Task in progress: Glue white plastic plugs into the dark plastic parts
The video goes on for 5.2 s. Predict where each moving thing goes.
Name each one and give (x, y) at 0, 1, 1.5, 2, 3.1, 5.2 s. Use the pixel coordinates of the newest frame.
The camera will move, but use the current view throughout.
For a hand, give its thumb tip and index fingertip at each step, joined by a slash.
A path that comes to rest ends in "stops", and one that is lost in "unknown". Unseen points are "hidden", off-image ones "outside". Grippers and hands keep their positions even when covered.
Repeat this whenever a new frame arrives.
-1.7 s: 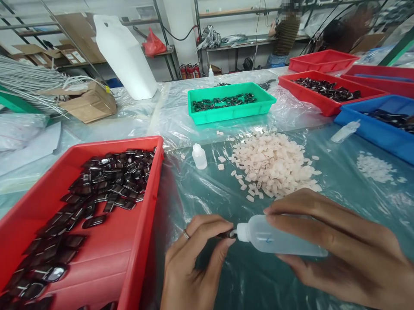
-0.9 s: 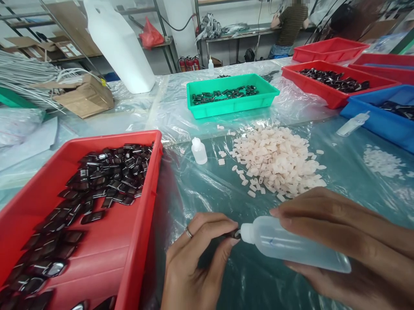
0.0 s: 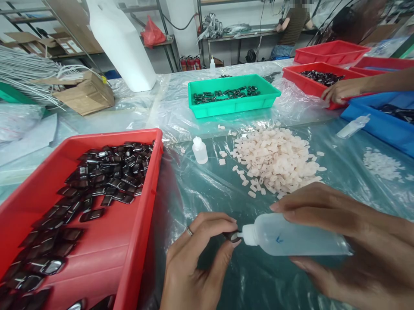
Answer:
translucent glue squeeze bottle: (291, 236) (287, 213) (284, 203) (290, 211) (289, 239) hidden

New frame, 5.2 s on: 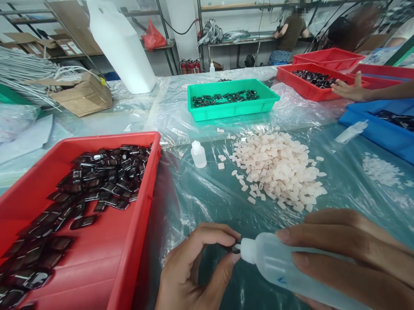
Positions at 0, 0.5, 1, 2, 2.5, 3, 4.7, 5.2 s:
translucent glue squeeze bottle: hidden hidden (298, 207) (245, 216) stops
small white plastic plug: hidden hidden hidden hidden (264, 210) (237, 275) hidden hidden
left hand: (234, 249)/(238, 246) (234, 251)/(240, 246) (227, 250)/(228, 256) unknown

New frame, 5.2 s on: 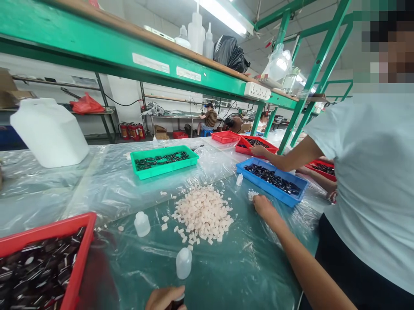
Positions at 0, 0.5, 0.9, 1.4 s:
right hand: (248, 204)/(250, 199) (183, 257)/(183, 262) (186, 283)/(164, 281) (180, 285)/(163, 286)

